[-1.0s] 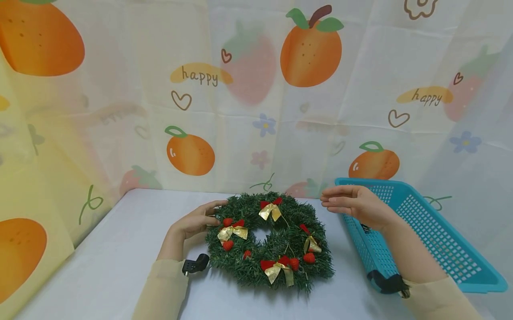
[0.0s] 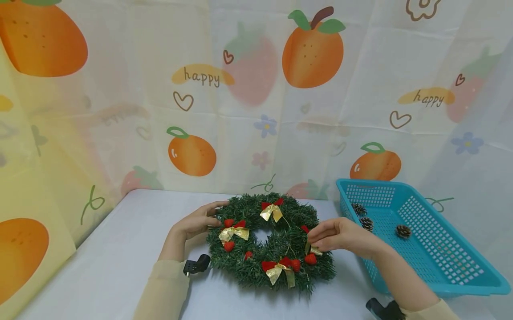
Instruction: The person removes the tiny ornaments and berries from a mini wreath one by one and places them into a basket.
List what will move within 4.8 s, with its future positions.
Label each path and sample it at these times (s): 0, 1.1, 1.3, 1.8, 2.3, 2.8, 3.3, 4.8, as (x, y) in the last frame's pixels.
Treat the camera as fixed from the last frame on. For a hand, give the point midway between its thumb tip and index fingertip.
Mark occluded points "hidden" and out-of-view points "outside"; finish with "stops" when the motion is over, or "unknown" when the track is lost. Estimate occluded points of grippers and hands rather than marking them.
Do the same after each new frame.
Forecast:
small red berry ornament: (310, 260) (310, 261) (310, 261) (309, 260) (308, 256) (308, 251) (311, 245) (336, 207)
right hand: (308, 238) (303, 257) (303, 258) (302, 258) (300, 252) (303, 247) (305, 240) (330, 204)

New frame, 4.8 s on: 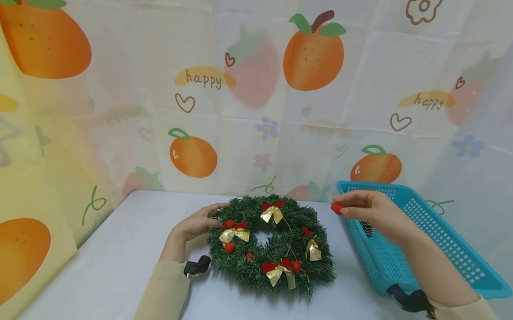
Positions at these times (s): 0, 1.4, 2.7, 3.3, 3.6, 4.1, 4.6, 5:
small red berry ornament: (337, 208) (375, 191) (371, 231) stops
right hand: (331, 206) (369, 189) (379, 194) (380, 192) (380, 190) (380, 184) (371, 186) (366, 192)

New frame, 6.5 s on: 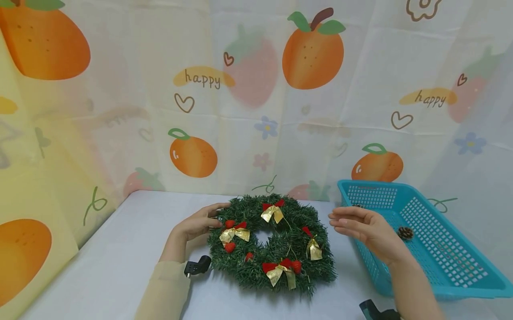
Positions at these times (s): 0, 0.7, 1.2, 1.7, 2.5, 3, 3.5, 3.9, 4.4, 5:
small red berry ornament: (297, 267) (297, 267) (297, 267) (297, 267) (296, 267) (297, 265) (300, 259) (305, 250) (315, 236) (337, 221)
right hand: (332, 216) (306, 231) (296, 247) (290, 257) (289, 261) (289, 259) (293, 252) (298, 242) (310, 229) (333, 216)

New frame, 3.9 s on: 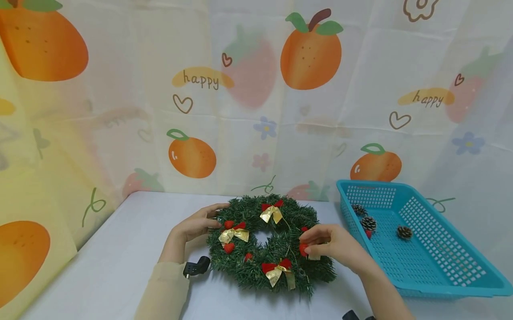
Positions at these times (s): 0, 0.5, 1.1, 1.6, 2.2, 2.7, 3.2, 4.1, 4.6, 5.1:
small red berry ornament: (304, 250) (314, 236) (336, 221) (366, 213) (393, 211) (402, 214) (377, 253) hidden hidden hidden
right hand: (297, 242) (309, 229) (332, 216) (363, 209) (391, 206) (401, 210) (403, 210) (396, 207) (386, 206) (368, 207)

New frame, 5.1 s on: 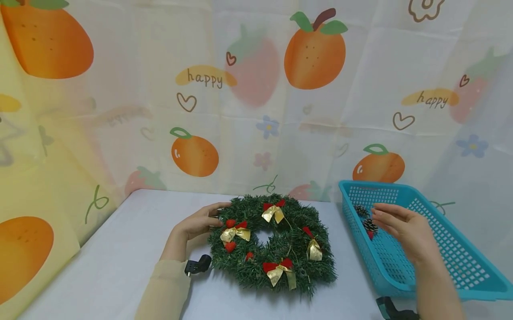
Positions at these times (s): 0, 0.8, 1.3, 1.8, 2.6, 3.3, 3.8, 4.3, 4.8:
right hand: (370, 208) (340, 212) (326, 216) (308, 216) (258, 227) (248, 241) (243, 250) stops

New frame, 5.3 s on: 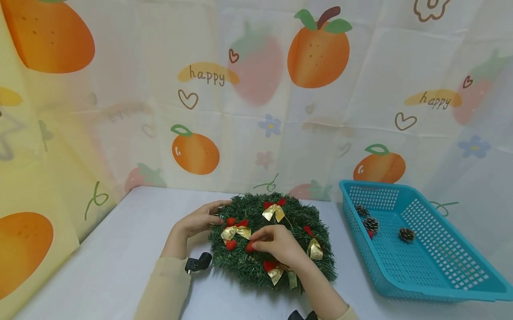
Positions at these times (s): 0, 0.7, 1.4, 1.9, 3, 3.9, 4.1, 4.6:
small red berry ornament: (251, 246) (268, 228) (297, 211) (321, 203) (373, 202) (392, 213) (394, 213) (394, 257)
right hand: (246, 242) (263, 224) (293, 207) (317, 199) (369, 196) (387, 207) (388, 209) (390, 211)

